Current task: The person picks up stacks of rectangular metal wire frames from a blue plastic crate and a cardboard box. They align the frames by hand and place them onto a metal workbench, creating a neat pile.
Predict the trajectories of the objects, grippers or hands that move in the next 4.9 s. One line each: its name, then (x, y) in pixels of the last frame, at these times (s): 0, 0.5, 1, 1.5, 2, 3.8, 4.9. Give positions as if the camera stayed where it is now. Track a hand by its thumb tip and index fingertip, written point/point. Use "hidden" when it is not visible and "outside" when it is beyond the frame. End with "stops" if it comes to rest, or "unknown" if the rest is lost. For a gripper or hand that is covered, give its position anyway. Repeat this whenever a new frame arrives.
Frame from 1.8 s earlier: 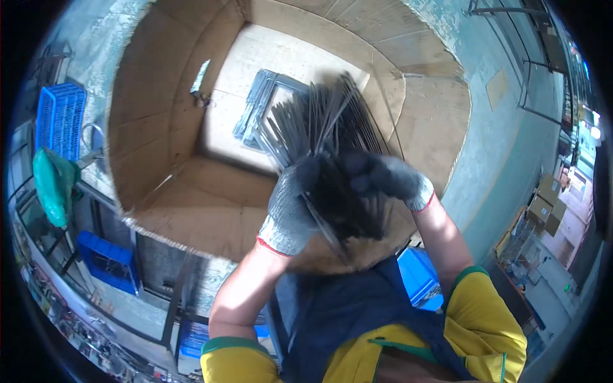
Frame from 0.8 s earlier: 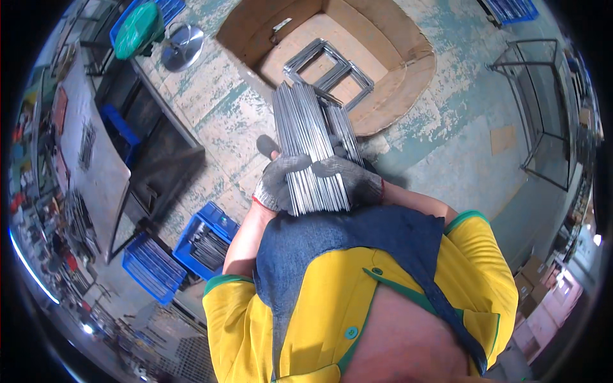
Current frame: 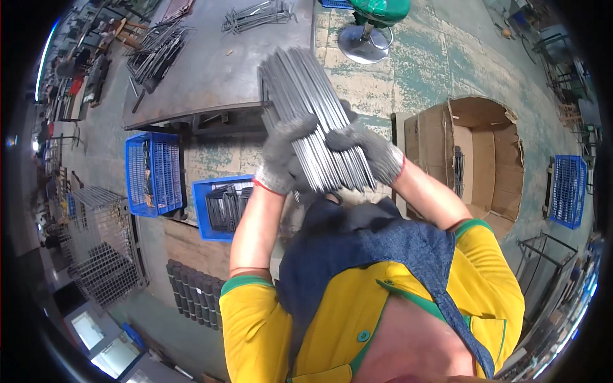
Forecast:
stack of rectangular metal wire frames: (314, 120) (243, 58) (244, 56) (248, 59) (243, 62) (191, 81) (242, 75)
left hand: (317, 117)/(341, 104) (225, 50)/(243, 44) (220, 59)/(236, 57) (248, 76)/(247, 62) (240, 71)/(246, 65) (209, 100)/(221, 87) (204, 78)/(216, 64)
right hand: (333, 134)/(319, 136) (246, 49)/(240, 55) (255, 49)/(250, 60) (258, 61)/(259, 64) (253, 65)/(254, 69) outside/(226, 7) (284, 67)/(282, 59)

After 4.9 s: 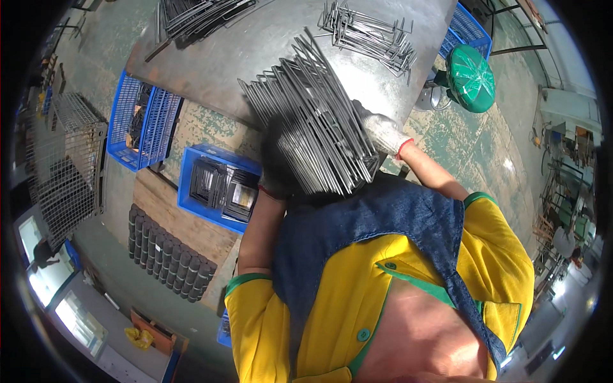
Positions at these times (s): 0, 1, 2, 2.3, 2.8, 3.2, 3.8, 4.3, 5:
stack of rectangular metal wire frames: (314, 120) (314, 103) (326, 101) (333, 105) (334, 108) (331, 110) (334, 106) stops
left hand: (274, 119)/(298, 107) (310, 97)/(333, 98) (308, 94)/(327, 102) (311, 94)/(337, 99) (322, 99)/(341, 101) (313, 97)/(338, 103) (315, 92)/(332, 95) (321, 89)/(336, 94) (327, 92)/(340, 96)
right hand: (357, 124)/(358, 109) (335, 123)/(327, 125) (353, 120)/(344, 114) (360, 128)/(350, 124) (363, 135)/(357, 127) (365, 132)/(360, 134) (365, 130)/(357, 130) (359, 123)/(359, 127) (361, 123)/(357, 125)

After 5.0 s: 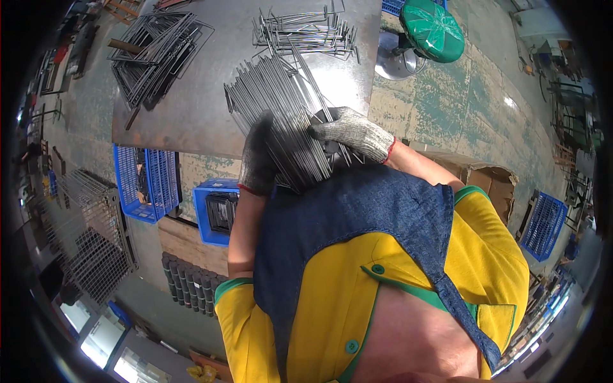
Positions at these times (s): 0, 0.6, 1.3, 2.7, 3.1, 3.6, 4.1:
left hand: (267, 114)/(287, 109) (260, 122)/(274, 117) (266, 116)/(283, 113) (266, 115)/(288, 111) (265, 117)/(287, 113) (268, 117)/(290, 113) (266, 119)/(282, 116)

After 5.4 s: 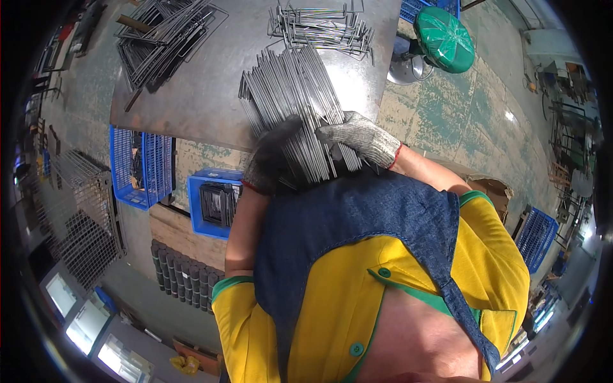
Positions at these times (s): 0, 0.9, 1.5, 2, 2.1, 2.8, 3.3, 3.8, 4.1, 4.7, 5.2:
left hand: (289, 132)/(295, 121) (284, 128)/(289, 124) (281, 130)/(288, 121) (286, 131)/(290, 123) (285, 132)/(291, 124) (297, 146)/(310, 127) (293, 143)/(306, 125) (296, 133)/(311, 126) (296, 137)/(308, 129) (295, 131)/(304, 124) (287, 131)/(297, 127)

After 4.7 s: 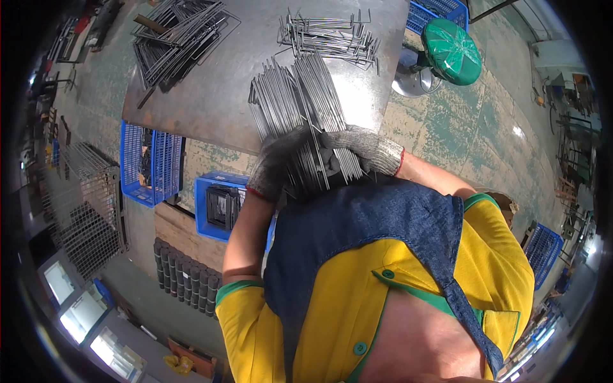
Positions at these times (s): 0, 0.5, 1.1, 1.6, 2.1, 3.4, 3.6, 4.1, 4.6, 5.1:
left hand: (301, 133)/(310, 127) (293, 134)/(303, 131) (290, 135)/(294, 131) (300, 117)/(305, 113) (300, 120)/(307, 120) (303, 139)/(309, 126) (301, 140)/(308, 127) (301, 144)/(309, 130) stops
right hand: (326, 139)/(320, 146) (329, 135)/(317, 139) (323, 136)/(310, 146) (323, 128)/(313, 131) (326, 131)/(314, 135) (334, 131)/(325, 141) (334, 130)/(324, 141) (334, 131)/(325, 135) (332, 128)/(318, 140) (330, 130)/(318, 141)

